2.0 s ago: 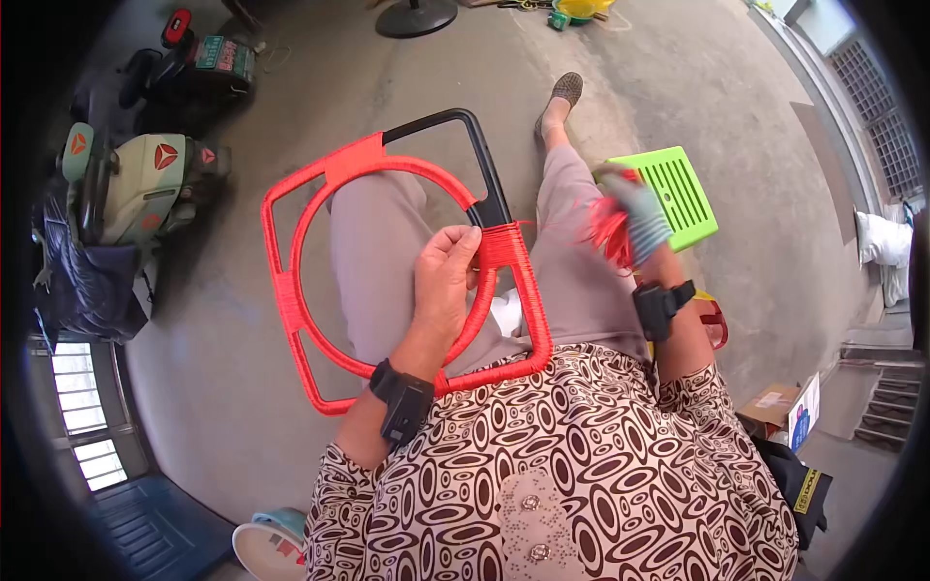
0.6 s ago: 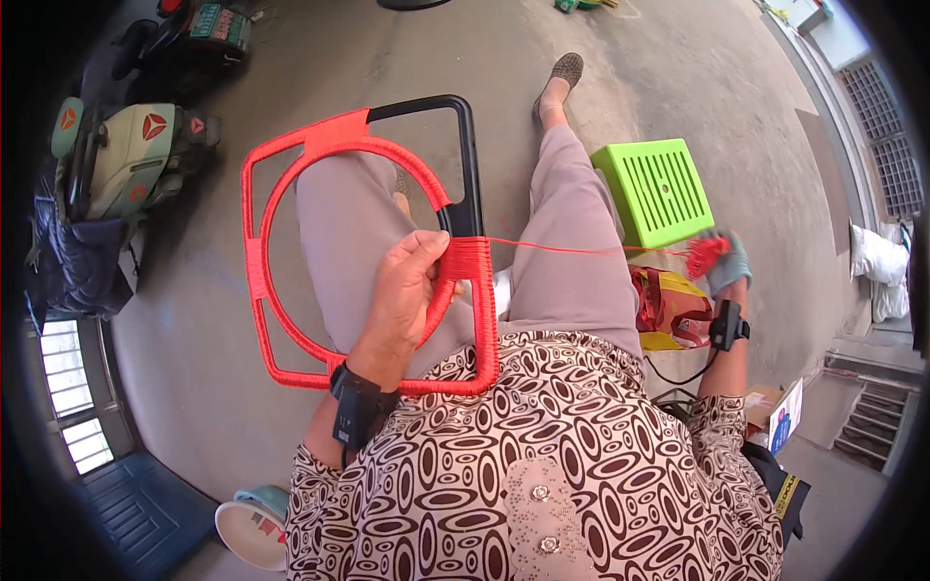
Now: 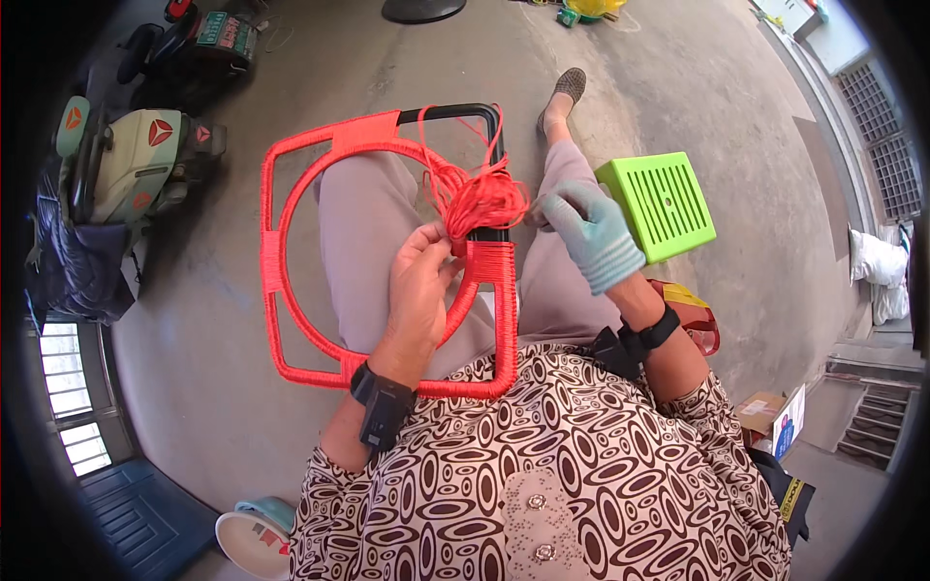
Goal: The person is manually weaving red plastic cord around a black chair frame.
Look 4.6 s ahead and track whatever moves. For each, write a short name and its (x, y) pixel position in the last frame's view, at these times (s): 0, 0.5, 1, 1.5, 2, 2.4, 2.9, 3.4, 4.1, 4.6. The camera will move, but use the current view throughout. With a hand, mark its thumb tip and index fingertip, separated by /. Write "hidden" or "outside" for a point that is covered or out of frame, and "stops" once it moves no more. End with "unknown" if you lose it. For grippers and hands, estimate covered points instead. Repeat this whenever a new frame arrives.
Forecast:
bundle of red plastic cord: (481, 200) (461, 202) (461, 215) (461, 213) (477, 223) (476, 228) (476, 220) (479, 218) (633, 235) (713, 276)
left hand: (448, 235)/(451, 225) (458, 237)/(465, 234) (466, 239)/(475, 244) (467, 238)/(475, 242) (468, 243)/(473, 244) (468, 242)/(473, 243) (466, 243)/(469, 241) (468, 234)/(480, 236) (462, 239)/(465, 238) (464, 240)/(469, 231)
right hand: (535, 220)/(530, 201) (619, 196)/(614, 198) (481, 238)/(479, 215) (493, 236)/(489, 223) (551, 157)/(548, 167) (515, 116)/(516, 121) (528, 217)/(526, 212) (574, 190)/(562, 185) (654, 210)/(640, 213) (734, 238)/(723, 244)

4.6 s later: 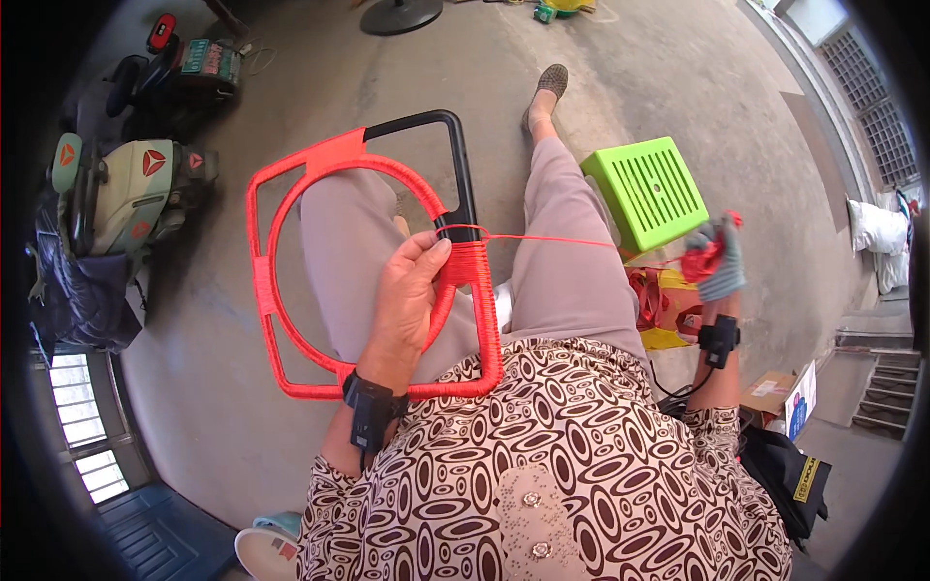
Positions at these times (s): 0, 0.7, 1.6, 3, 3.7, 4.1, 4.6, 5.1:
bundle of red plastic cord: (705, 256) (539, 257) (526, 266) (429, 226) (700, 238) (549, 265) (616, 258) (542, 250)
left hand: (442, 244)/(447, 235) (443, 243)/(443, 249) (439, 249)/(446, 259) (416, 231)/(409, 221) (436, 234)/(441, 237) (441, 236)/(445, 241) (434, 234)/(441, 243) (437, 237)/(448, 247)
right hand: (722, 214)/(712, 222) (503, 249)/(517, 264) (490, 241)/(496, 250) (491, 207)/(505, 146) (714, 211)/(712, 209) (527, 226)/(514, 235) (601, 215)/(594, 221) (544, 195)/(539, 214)

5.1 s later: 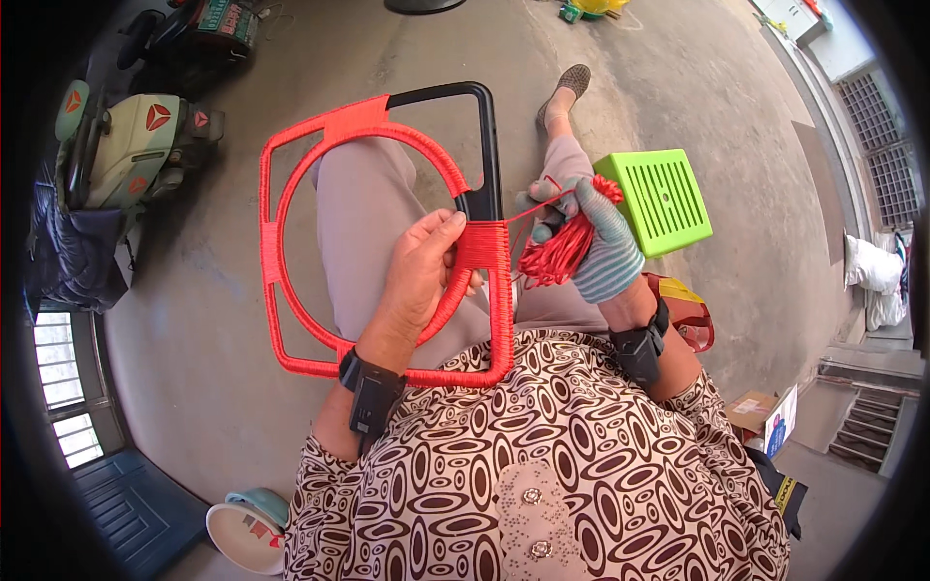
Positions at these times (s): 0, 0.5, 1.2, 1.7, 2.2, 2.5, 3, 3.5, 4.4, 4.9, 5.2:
bundle of red plastic cord: (564, 244) (594, 225) (428, 202) (429, 202) (429, 204) (537, 201) (727, 254) (585, 246) (523, 250) (480, 200) (647, 220)
left hand: (458, 217)/(468, 229) (455, 217)/(463, 227) (454, 233)/(461, 218) (450, 213)/(458, 212) (455, 215)/(463, 211) (455, 214)/(466, 214) (464, 220)/(466, 208) (471, 227)/(468, 223) (462, 231)/(471, 225) (425, 214)/(422, 203) (450, 214)/(447, 213)
right hand: (574, 189)/(565, 208) (569, 192)/(578, 196) (529, 206)/(520, 202) (556, 162)/(550, 154) (505, 221)/(498, 214) (541, 212)/(545, 193) (755, 238)/(742, 228) (561, 216)/(566, 236) (486, 233)/(492, 192) (478, 216)/(470, 181) (645, 209)/(645, 199)

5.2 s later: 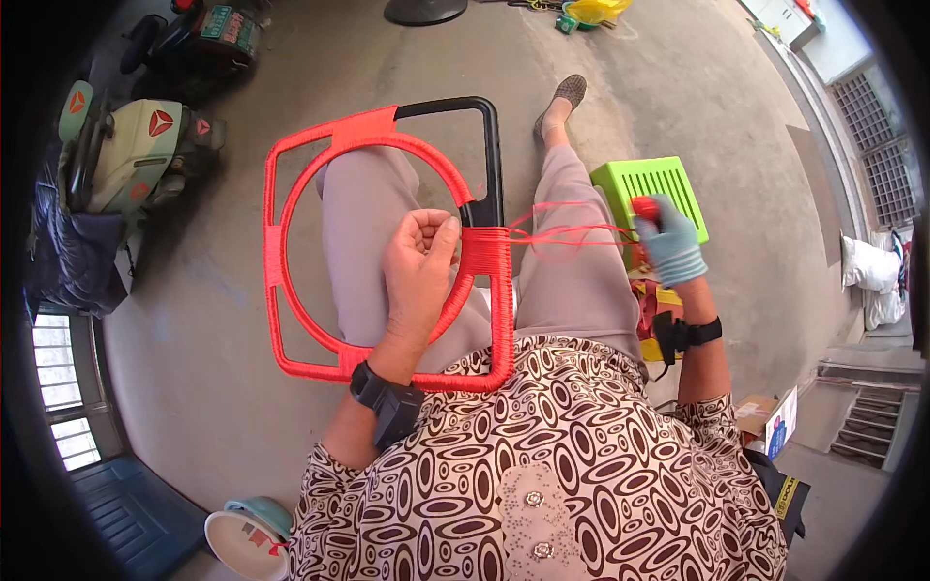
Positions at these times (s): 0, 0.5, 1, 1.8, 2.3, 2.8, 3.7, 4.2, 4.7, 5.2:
bundle of red plastic cord: (644, 227) (585, 265) (618, 241) (650, 277) (652, 261) (477, 188) (436, 216) (432, 215) (711, 206) (567, 249)
left hand: (453, 222)/(450, 222) (455, 219)/(458, 228) (442, 217)/(449, 208) (457, 221)/(462, 232) (471, 234)/(470, 242) (456, 217)/(463, 207) (466, 233)/(471, 219) (463, 226)/(469, 212) (457, 219)/(467, 211) (468, 226)/(471, 220)
right hand: (642, 216)/(641, 206) (572, 223)/(557, 214) (654, 190)/(640, 212) (671, 238)/(666, 254) (638, 225)/(639, 238) (506, 218)/(491, 194) (624, 151)/(614, 158) (505, 227)/(502, 217) (743, 220)/(724, 194) (554, 199)/(531, 209)

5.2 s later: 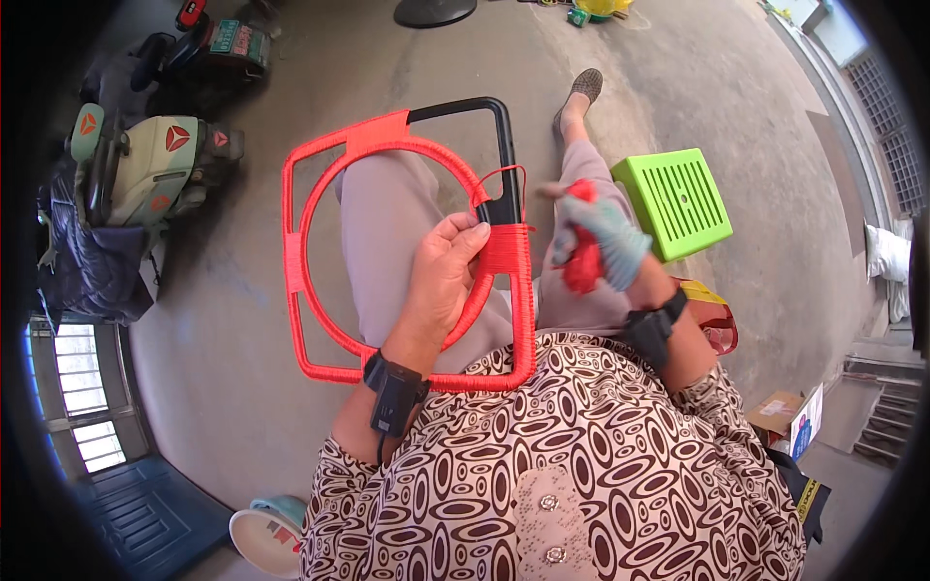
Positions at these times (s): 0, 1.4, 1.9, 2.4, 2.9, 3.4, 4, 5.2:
bundle of red plastic cord: (583, 247) (604, 278) (463, 223) (566, 207) (714, 233) (584, 252) (563, 246) (624, 233)
left hand: (480, 228)/(483, 222) (472, 225)/(479, 231) (453, 223)/(455, 214) (453, 222)/(450, 220) (469, 219)/(475, 225) (468, 221)/(473, 225) (508, 237)/(522, 244) (458, 218)/(466, 223)
right hand: (566, 197)/(545, 208) (595, 264)/(580, 251) (528, 200)/(545, 160) (572, 181)/(575, 168) (734, 205)/(728, 205) (576, 212)/(562, 219) (524, 206)/(535, 229) (601, 201)/(601, 201)

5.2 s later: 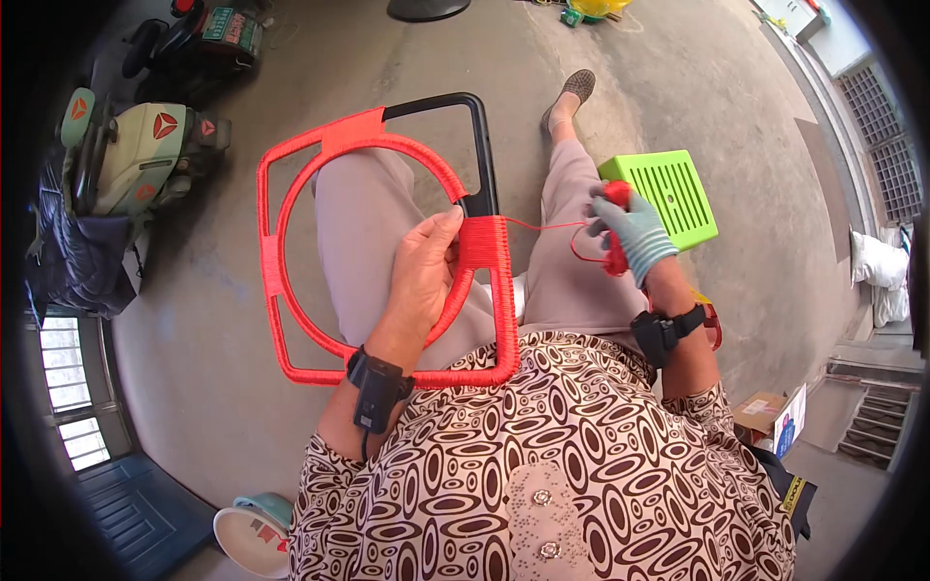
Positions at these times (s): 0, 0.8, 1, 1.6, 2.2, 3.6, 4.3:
bundle of red plastic cord: (616, 232) (471, 218) (432, 232) (737, 239) (550, 262) (448, 208) (709, 215)
left hand: (451, 211)/(459, 217) (450, 235)/(456, 221) (449, 240)/(451, 224) (463, 232)/(468, 214) (474, 234)/(471, 227) (446, 224)/(435, 206) (457, 217)/(464, 219)
right hand: (595, 200)/(594, 200) (534, 211)/(534, 205) (508, 230)/(498, 236) (746, 207)/(730, 194) (521, 252)/(529, 259) (515, 204)/(523, 143) (718, 195)/(713, 201)

